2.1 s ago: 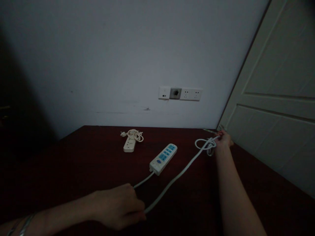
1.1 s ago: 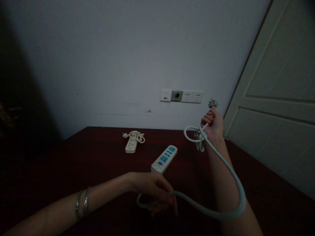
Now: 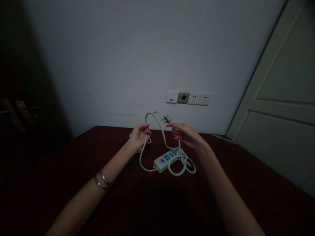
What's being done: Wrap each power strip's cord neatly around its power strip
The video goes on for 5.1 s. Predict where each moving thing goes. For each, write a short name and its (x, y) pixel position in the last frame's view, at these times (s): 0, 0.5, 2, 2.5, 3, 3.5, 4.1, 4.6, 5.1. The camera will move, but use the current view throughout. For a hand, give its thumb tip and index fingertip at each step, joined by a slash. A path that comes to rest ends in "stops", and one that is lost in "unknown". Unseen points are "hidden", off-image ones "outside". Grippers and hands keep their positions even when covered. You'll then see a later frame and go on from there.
white power strip with blue sockets and cord: (168, 159) (164, 161) (168, 160) (172, 158) (170, 160) (170, 160) (169, 163) (172, 163) (164, 140)
right hand: (169, 123)/(168, 127) (149, 137)/(153, 132) (177, 124)/(180, 129) (170, 129)/(173, 133) (196, 115)/(196, 118) (177, 152)/(177, 154) (177, 151)/(175, 156) (218, 129)/(213, 134) unknown

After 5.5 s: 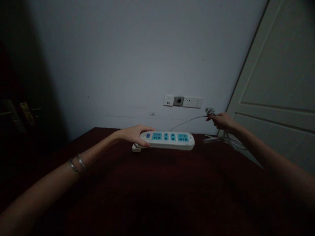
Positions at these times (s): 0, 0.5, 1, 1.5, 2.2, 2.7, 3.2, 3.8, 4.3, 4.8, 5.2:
white power strip with blue sockets and cord: (166, 140) (142, 119) (170, 156) (163, 176) (162, 179) (159, 177) (164, 183) (167, 180) (167, 180) (167, 180) (166, 172)
left hand: (146, 144)/(155, 134) (137, 130)/(136, 126) (140, 157)/(152, 151) (144, 174)/(157, 164) (143, 179)/(156, 161) (139, 176)/(149, 161) (150, 175)/(159, 162) (148, 176)/(158, 163) (162, 156)/(159, 160) (162, 154)/(162, 156) (161, 155)/(155, 164)

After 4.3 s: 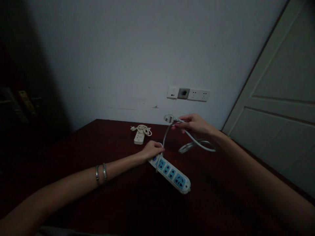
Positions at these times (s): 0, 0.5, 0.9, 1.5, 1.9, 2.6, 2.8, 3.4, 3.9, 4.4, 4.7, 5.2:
white power strip with blue sockets and cord: (169, 173) (170, 173) (169, 165) (163, 144) (151, 117) (186, 190) (166, 192) (168, 184) (170, 183) (169, 181) stops
left hand: (165, 149)/(162, 153) (164, 147)/(164, 149) (164, 148)/(157, 156) (154, 154)/(154, 147) (145, 126)/(149, 129) (146, 179)/(165, 171) (140, 176)/(154, 172) (148, 169)/(168, 149) (150, 172)/(165, 152) (151, 168)/(164, 146) (162, 153)/(166, 150) (164, 156)/(165, 149)
right hand: (175, 126)/(173, 127) (178, 129)/(175, 131) (172, 135)/(169, 134) (174, 139)/(173, 136) (182, 183)/(180, 181) (184, 158)/(182, 162) (192, 154)/(187, 156) (172, 153)/(170, 154) (165, 154)/(164, 155) (166, 151)/(167, 154) (167, 152)/(167, 154) (182, 159)/(178, 152)

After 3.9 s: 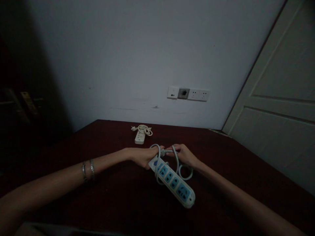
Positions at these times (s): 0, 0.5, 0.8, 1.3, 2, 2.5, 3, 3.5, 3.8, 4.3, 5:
white power strip with blue sockets and cord: (171, 181) (170, 179) (169, 179) (170, 178) (166, 171) (168, 173) (167, 172) (166, 174) (166, 176) (167, 174) (169, 172)
left hand: (151, 171)/(165, 151) (152, 167)/(164, 145) (162, 152)/(167, 150) (165, 155)/(165, 149) (160, 157)/(164, 153) (158, 157)/(161, 150) (144, 147)/(152, 143) (138, 138)/(145, 134) (140, 140)/(147, 135) (148, 133)/(152, 128) (159, 139)/(159, 139)
right hand: (166, 153)/(165, 154) (167, 150)/(167, 153) (168, 151)/(167, 154) (182, 158)/(178, 151) (155, 161)/(160, 144) (159, 160)/(160, 145) (161, 159)/(163, 149) (161, 160)/(167, 148) (160, 160)/(162, 152) (161, 159)/(163, 154) (165, 155)/(169, 145)

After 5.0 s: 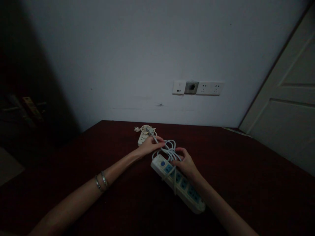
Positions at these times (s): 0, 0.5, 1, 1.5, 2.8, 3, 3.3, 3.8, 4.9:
white power strip with blue sockets and cord: (177, 183) (175, 186) (174, 185) (175, 189) (176, 191) (176, 190) (176, 191) (173, 188) (173, 186)
left hand: (165, 143)/(164, 143) (167, 161)/(168, 161) (169, 157)/(169, 155) (166, 159)/(166, 160) (164, 163)/(166, 159) (165, 158)/(165, 151) (168, 163)/(168, 153) (165, 154)/(166, 151) (165, 153)/(166, 150)
right hand: (172, 162)/(176, 150) (171, 165)/(171, 149) (169, 162)/(169, 158) (170, 166)/(169, 157) (173, 169)/(168, 158) (174, 170)/(168, 153) (172, 168)/(168, 154) (169, 165)/(167, 160) (169, 162)/(170, 148)

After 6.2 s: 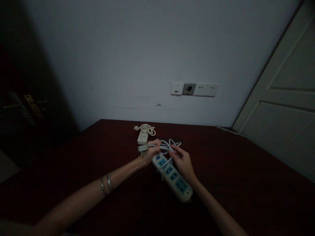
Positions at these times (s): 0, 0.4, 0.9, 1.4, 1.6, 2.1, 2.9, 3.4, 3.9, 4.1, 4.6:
left hand: (159, 150)/(156, 150) (156, 153)/(152, 152) (152, 156)/(150, 153) (151, 159)/(148, 155) (151, 156)/(147, 154) (148, 153)/(144, 151) (159, 134)/(155, 136) (158, 132)/(160, 143) (162, 136)/(158, 149) (165, 143)/(155, 155) (151, 123)/(144, 143)

